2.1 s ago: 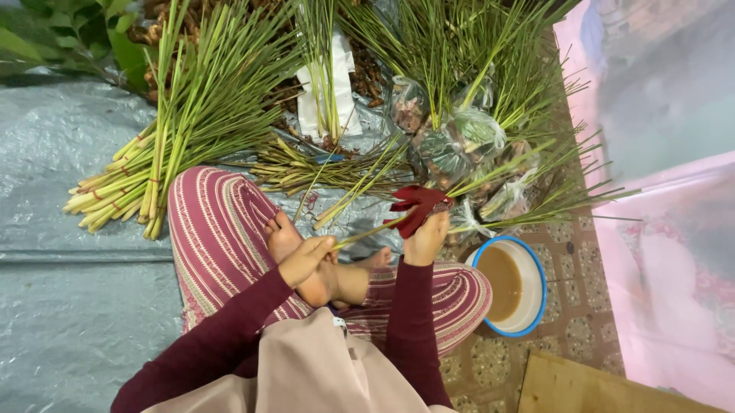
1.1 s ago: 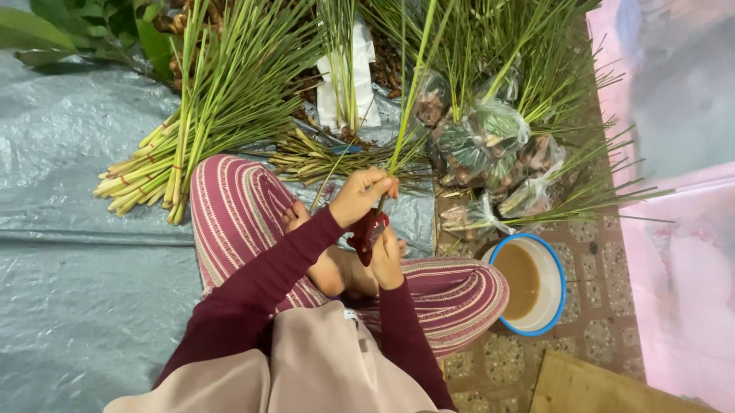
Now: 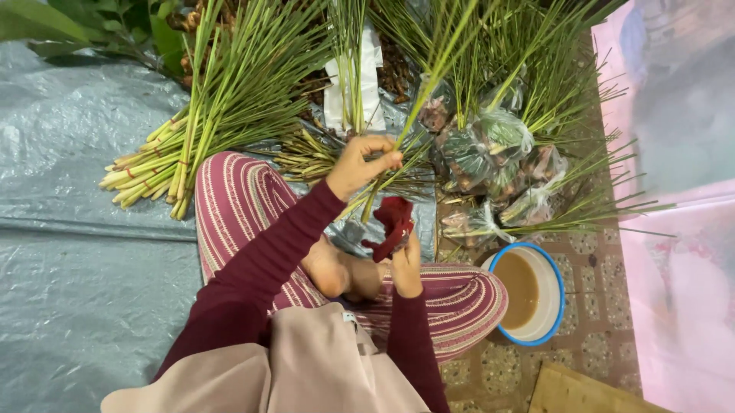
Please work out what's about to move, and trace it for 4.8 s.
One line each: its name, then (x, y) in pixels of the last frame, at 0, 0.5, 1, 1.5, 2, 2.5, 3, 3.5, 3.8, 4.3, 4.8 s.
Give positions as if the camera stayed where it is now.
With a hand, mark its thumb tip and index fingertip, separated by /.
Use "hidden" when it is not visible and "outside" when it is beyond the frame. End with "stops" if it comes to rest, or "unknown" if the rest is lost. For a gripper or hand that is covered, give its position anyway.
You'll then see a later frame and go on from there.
dark red cloth: (392, 224) (372, 222) (379, 239) (408, 203) (375, 224) (362, 249) (409, 199) (379, 227) (369, 239) (409, 204) (373, 222)
lemongrass stalk: (418, 107) (409, 102) (423, 117) (435, 114) (411, 106) (381, 79) (439, 116) (418, 109) (403, 94) (438, 118) (396, 102)
left hand: (402, 158)/(393, 168) (400, 165)/(394, 179) (412, 172)/(404, 185) (417, 162)/(410, 174) (403, 157)/(398, 173) (387, 121)/(384, 139) (424, 164)/(413, 172) (408, 161)/(402, 176) (398, 134)/(395, 151) (420, 165)/(418, 180) (390, 151)/(389, 167)
right hand: (399, 228)/(382, 227) (384, 215)/(372, 230) (396, 232)/(377, 252) (409, 208)/(399, 191) (385, 220)/(369, 225) (371, 254)/(362, 242) (416, 199)/(407, 201) (387, 230)/(372, 235) (372, 249)/(364, 249) (402, 197)/(403, 202) (384, 219)/(374, 231)

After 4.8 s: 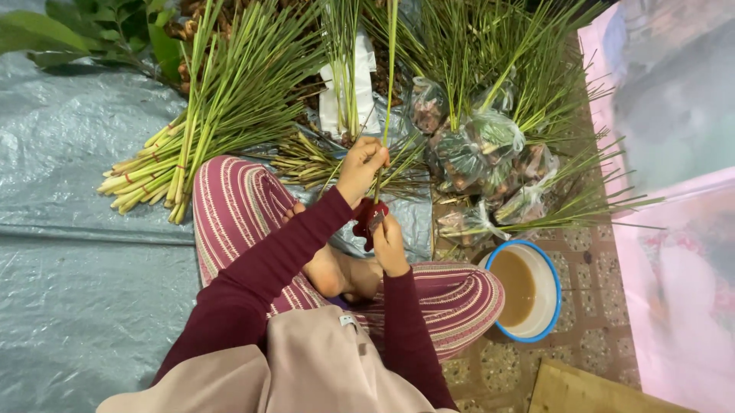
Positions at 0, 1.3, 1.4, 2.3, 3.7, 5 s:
dark red cloth: (370, 220) (393, 227) (401, 227) (396, 224) (401, 225) (403, 219)
lemongrass stalk: (389, 101) (356, 71) (354, 73) (356, 48) hidden hidden
lemongrass stalk: (397, 168) (397, 168) (397, 168) (397, 168) (389, 168) (449, 174)
left hand: (385, 150)/(384, 166) (359, 126)/(365, 133) (357, 123)/(360, 129) (355, 106)/(354, 118) (344, 194)/(341, 192) (392, 225)/(397, 219)
right hand: (380, 217)/(371, 229) (406, 226)/(402, 223) (410, 223)/(405, 221) (406, 223)/(403, 223) (418, 216)/(411, 216) (412, 219)/(404, 220)

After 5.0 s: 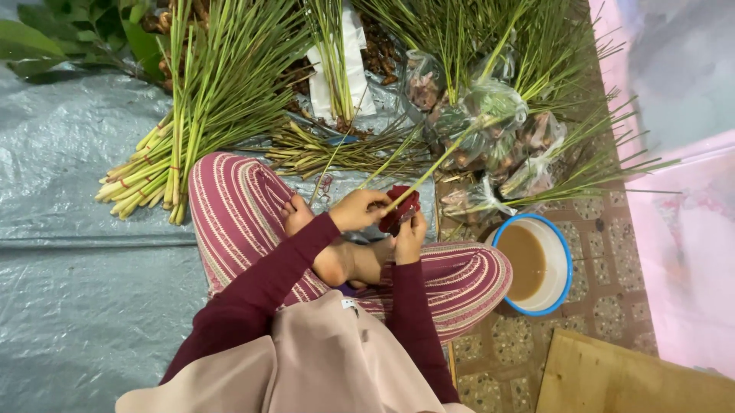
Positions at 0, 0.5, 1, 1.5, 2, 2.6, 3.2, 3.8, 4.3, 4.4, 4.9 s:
dark red cloth: (400, 206) (384, 218) (429, 205) (388, 199) (412, 184) (427, 174) (463, 159) (404, 185) (422, 174) (413, 179) (399, 203)
lemongrass stalk: (446, 155) (444, 160) (457, 189) (427, 152) (435, 161) (440, 171) (423, 131) (450, 141) (458, 146) (452, 144) (453, 136)
left hand: (389, 214)/(394, 206) (375, 232)/(376, 236) (363, 269)/(363, 265) (357, 252)/(357, 247) (369, 253)/(366, 250) (365, 261)/(360, 260) (339, 247)/(337, 247) (367, 232)/(361, 227) (368, 233)/(365, 230) (369, 225)/(366, 226) (379, 222)/(380, 225)
right hand: (409, 206)/(401, 208) (398, 217)/(388, 218) (452, 199)/(442, 203) (403, 185)/(394, 192) (429, 178)/(425, 181) (443, 165)/(439, 166) (473, 147)/(471, 150) (420, 177)/(410, 180) (445, 163)/(436, 168) (429, 167)/(419, 171) (404, 197)/(395, 196)

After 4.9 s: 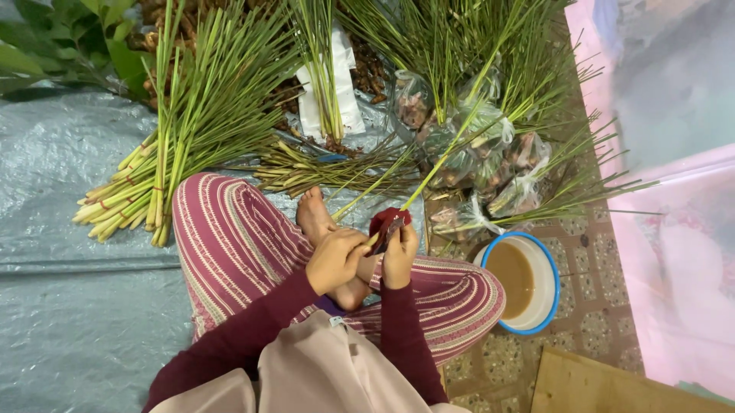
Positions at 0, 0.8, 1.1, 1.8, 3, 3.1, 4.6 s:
dark red cloth: (388, 226) (386, 221) (385, 228) (395, 222) (441, 199) (421, 205) (416, 207)
lemongrass stalk: (442, 159) (459, 162) (444, 165) (446, 169) (479, 178) (461, 177) (460, 175)
left hand: (368, 247)/(369, 250) (376, 251)/(377, 251) (378, 254)/(377, 256) (370, 260)/(370, 262) (362, 260)/(357, 270) (364, 257)/(358, 270) (356, 257)/(351, 269)
right hand: (393, 220)/(384, 219) (402, 231)/(407, 214) (410, 226)/(403, 222) (421, 210)/(405, 211) (462, 185)/(448, 184) (440, 189)/(425, 190) (440, 198)/(422, 200)

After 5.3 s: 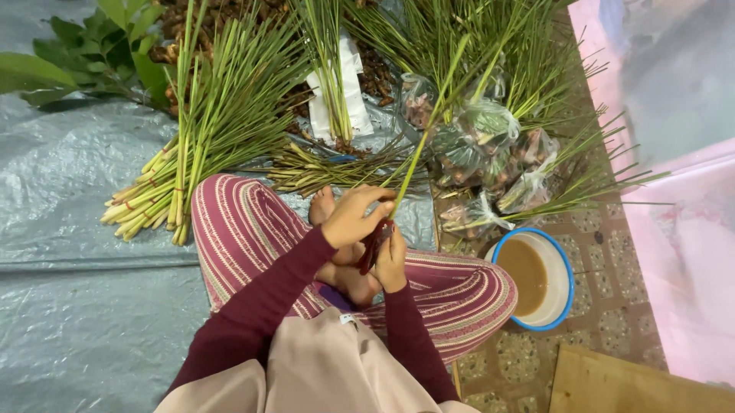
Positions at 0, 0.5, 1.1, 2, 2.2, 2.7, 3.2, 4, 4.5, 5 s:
dark red cloth: (376, 242) (370, 248) (389, 232) (387, 238) (387, 234) (377, 244) (405, 212) (367, 256) (398, 212) (382, 239)
lemongrass stalk: (423, 140) (414, 125) (414, 128) (441, 137) (432, 130) (410, 118) (429, 123) (369, 89) (428, 122) (414, 125)
left hand: (392, 202)/(395, 198) (412, 181)/(409, 190) (416, 188)/(409, 197) (427, 194)/(413, 197) (417, 190)/(410, 193) (407, 170)/(404, 175) (416, 174)/(408, 175) (379, 127)/(377, 135) (415, 178)/(410, 183) (409, 176)/(406, 186)
right hand: (392, 234)/(376, 227) (387, 239)/(371, 241) (406, 215)/(387, 217) (406, 216)/(391, 212) (405, 218)/(388, 215) (396, 229)/(378, 238) (420, 203)/(405, 194) (384, 250)/(381, 239) (410, 205)/(389, 206) (400, 224)/(389, 234)

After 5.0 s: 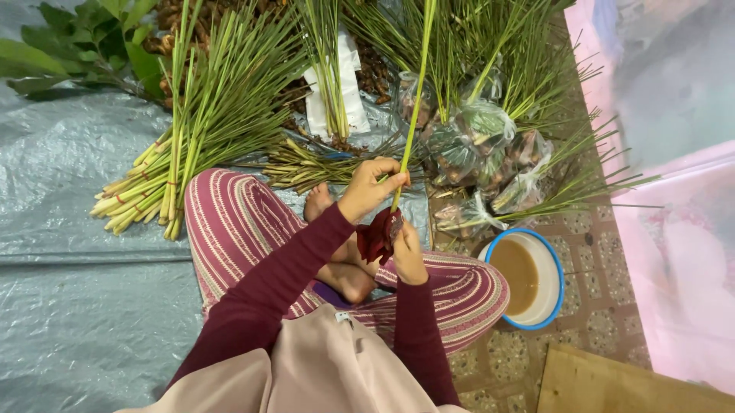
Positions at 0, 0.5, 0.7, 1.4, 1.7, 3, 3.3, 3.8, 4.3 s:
dark red cloth: (379, 236) (375, 248) (371, 254) (374, 232) (385, 225) (390, 214) (383, 212) (380, 216) (429, 198)
lemongrass stalk: (413, 123) (413, 124) (396, 118) (401, 119) (412, 127) (457, 137) (452, 138) (452, 139) (469, 177)
left hand: (409, 174)/(405, 183) (410, 172)/(407, 180) (398, 159)/(404, 171) (402, 170)/(401, 183) (408, 180)/(402, 194) (366, 171)/(379, 169) (375, 220)/(376, 224) (373, 225)/(379, 226) (359, 253)/(369, 244)
right hand: (397, 221)/(386, 232) (392, 235)/(381, 251) (383, 240)/(376, 256) (390, 216)/(376, 226) (399, 207)/(384, 206) (403, 210)/(395, 199) (393, 216)/(386, 205) (395, 215)/(386, 217) (448, 194)/(446, 186)

